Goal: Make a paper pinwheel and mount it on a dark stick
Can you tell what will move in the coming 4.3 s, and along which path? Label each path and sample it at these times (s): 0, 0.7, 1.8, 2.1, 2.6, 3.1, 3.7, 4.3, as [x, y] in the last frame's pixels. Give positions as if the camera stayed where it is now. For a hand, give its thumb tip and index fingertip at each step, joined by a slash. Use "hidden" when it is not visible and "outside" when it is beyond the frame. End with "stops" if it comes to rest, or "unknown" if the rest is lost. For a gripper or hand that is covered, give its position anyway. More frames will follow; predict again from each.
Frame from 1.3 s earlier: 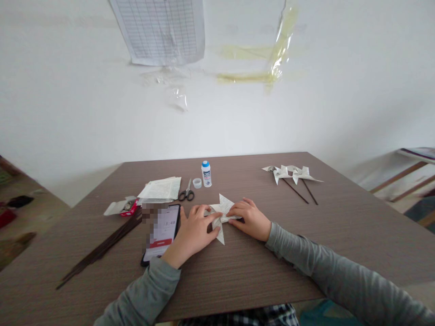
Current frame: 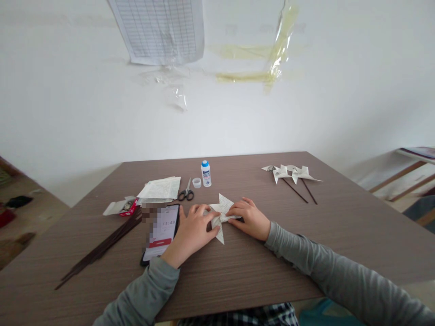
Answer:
left hand: [214, 226]/[220, 215] [211, 226]/[220, 211] [213, 220]/[217, 205] [212, 221]/[215, 207] [213, 222]/[216, 210] [212, 222]/[216, 210] [211, 225]/[215, 212] [208, 226]/[210, 212]
right hand: [228, 220]/[223, 219] [230, 214]/[225, 215] [230, 220]/[222, 219] [232, 217]/[227, 218] [232, 218]/[226, 219] [232, 218]/[226, 219] [231, 193]/[226, 193] [203, 180]/[203, 167]

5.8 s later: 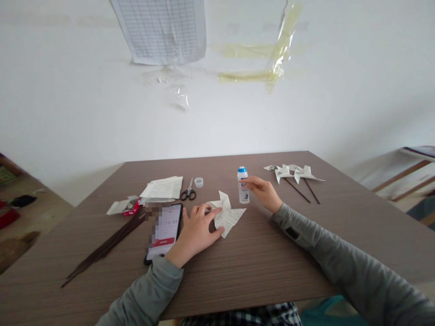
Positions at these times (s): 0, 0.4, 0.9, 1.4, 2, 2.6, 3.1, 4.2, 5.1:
glue bottle with blue top: [243, 186] [239, 188] [235, 190] [243, 192] [242, 191] [235, 196] [233, 197] [245, 188] [244, 183]
right hand: [241, 184]/[238, 184] [242, 194]/[232, 183] [238, 192]/[235, 182] [244, 195]/[237, 183] [231, 197]/[234, 196] [226, 205]/[230, 201] [226, 205]/[230, 202] [233, 194]/[234, 187] unknown

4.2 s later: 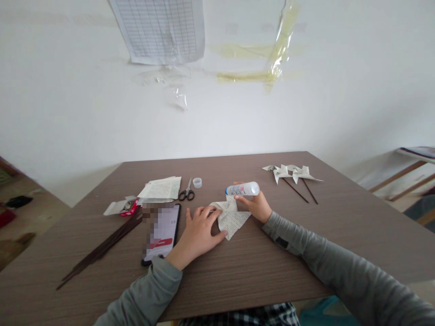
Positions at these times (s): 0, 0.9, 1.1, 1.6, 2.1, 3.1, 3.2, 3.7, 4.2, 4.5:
glue bottle with blue top: [243, 189] [242, 185] [242, 184] [240, 183] [233, 179] [210, 174] stops

